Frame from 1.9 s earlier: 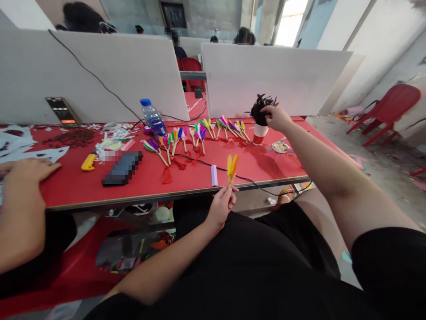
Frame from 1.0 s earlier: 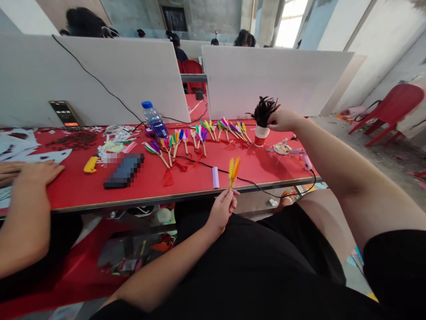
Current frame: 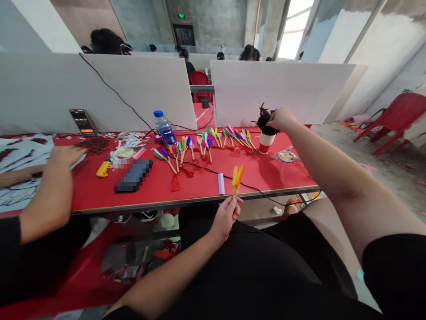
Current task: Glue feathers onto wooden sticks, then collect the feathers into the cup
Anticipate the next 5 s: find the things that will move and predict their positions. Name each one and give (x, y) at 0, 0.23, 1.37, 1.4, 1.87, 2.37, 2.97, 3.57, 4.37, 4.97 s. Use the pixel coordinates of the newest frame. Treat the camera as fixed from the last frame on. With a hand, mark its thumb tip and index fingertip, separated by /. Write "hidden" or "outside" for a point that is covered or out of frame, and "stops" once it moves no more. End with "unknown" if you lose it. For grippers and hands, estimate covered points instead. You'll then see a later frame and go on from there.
orange feather: hidden hidden hidden hidden hidden hidden (275, 126) (273, 126) (270, 126) (261, 157)
right hand: (265, 127)/(268, 126) (277, 120)/(281, 120) (275, 127)/(276, 129) (274, 131)/(275, 132) (271, 131)/(267, 131) (269, 134)/(267, 135) (282, 120)/(280, 120) (270, 130)/(269, 129) (270, 123)/(274, 123) (263, 147)/(264, 147)

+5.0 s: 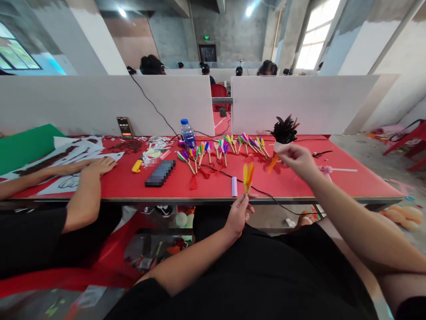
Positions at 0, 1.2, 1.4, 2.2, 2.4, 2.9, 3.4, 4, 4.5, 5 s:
wooden stick with yellow feathers: (248, 180) (254, 181) (254, 182) (253, 186) (253, 187) (253, 188) (247, 186) (245, 183) (262, 176) (257, 145)
orange feather: (274, 163) (268, 181) (268, 182) (264, 187) (264, 188) (263, 188) (256, 184) (249, 177) (269, 170) (261, 138)
right hand: (276, 153)/(276, 153) (260, 186)/(259, 186) (259, 186)/(261, 187) (254, 191)/(259, 192) (255, 192)/(260, 193) (253, 194)/(260, 191) (261, 190)/(261, 188) (249, 211)/(248, 209) (259, 203)/(257, 199) (255, 166)/(258, 162)

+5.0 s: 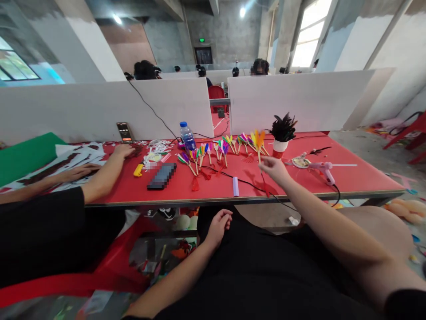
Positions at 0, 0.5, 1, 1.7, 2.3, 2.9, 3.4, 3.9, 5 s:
wooden stick with yellow feathers: (258, 145) (239, 141) stops
wooden stick with red tassel: (192, 169) (192, 169) (192, 169) (192, 167) (193, 165) (256, 189) (256, 197) (258, 199) (262, 200)
green, white and purple feathers: (183, 157) (183, 157) (183, 157) (184, 161) (191, 150) (244, 165) (240, 177) (244, 184) (244, 165)
left hand: (231, 215)/(231, 215) (234, 219)/(236, 220) (234, 214)/(237, 216) (192, 173)/(187, 173) (197, 170)/(193, 165) (245, 170)/(240, 174) (250, 179)/(237, 187) (254, 185)/(243, 193) (253, 168)/(240, 172)
right hand: (256, 166)/(259, 162) (279, 185)/(281, 187) (299, 195)/(302, 197) (291, 204)/(291, 206) (290, 205)/(292, 206) (257, 199)/(253, 203) (256, 205)/(255, 211) (258, 200)/(255, 210) (262, 203)/(259, 213)

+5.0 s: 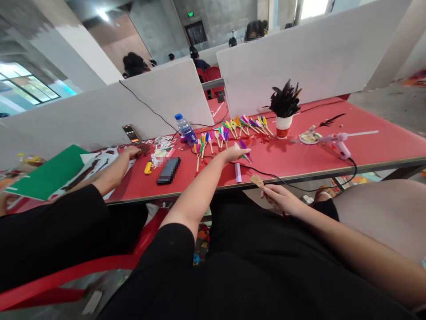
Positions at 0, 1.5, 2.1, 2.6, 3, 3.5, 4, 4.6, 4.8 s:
wooden stick with red tassel: (260, 185) (259, 175) (201, 154) (201, 152) stops
green, white and purple feathers: (242, 149) (253, 157) stops
wooden stick with red tassel: (198, 164) hidden hidden hidden (224, 148) (277, 173) (275, 180) stops
yellow, red and green feathers: (198, 148) hidden hidden (213, 136) (230, 130) (289, 155) (289, 162) (289, 165) (289, 166)
left hand: (253, 152)/(240, 157) (254, 175)/(255, 176) (203, 144)/(200, 145) (222, 148)/(217, 145) (231, 148)/(230, 148) (280, 178)/(282, 185) (279, 181)/(281, 189) (279, 178)/(279, 187) (279, 178)/(279, 187)
right hand: (261, 187)/(261, 198) (262, 185)/(258, 186) (251, 204)/(250, 205) (255, 209)/(257, 211) (259, 188)/(258, 188) (278, 160)/(264, 160) (276, 164)/(264, 167) (277, 166)/(264, 159) (278, 168)/(265, 169)

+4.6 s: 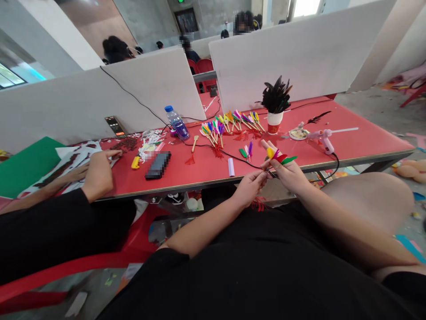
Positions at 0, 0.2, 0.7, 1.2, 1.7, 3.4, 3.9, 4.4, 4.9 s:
wooden stick with red tassel: (265, 171) (265, 172) (261, 169) (242, 151) (250, 160) hidden hidden (195, 143) (195, 143)
yellow, red and green feathers: (280, 157) (279, 159) (277, 155) (299, 137) (276, 146) (251, 150) stops
wooden stick with pink and yellow feathers: (206, 133) (206, 133) (206, 133) (206, 133) (206, 133) (206, 133) (207, 130) (241, 135) (284, 149)
left hand: (270, 171)/(270, 180) (270, 170)/(271, 179) (267, 170)/(268, 179) (244, 156)/(247, 162) (267, 167)/(263, 166) (213, 139)/(207, 139) (210, 138)/(204, 140) (237, 165)/(234, 163) (267, 173)/(265, 183)
right hand: (268, 158)/(256, 153) (269, 160)/(257, 162) (267, 158)/(258, 167) (290, 146)/(270, 153) (266, 148)/(255, 155) (281, 174)/(282, 174) (282, 181)/(281, 182) (265, 158)/(258, 159) (272, 151)/(260, 157)

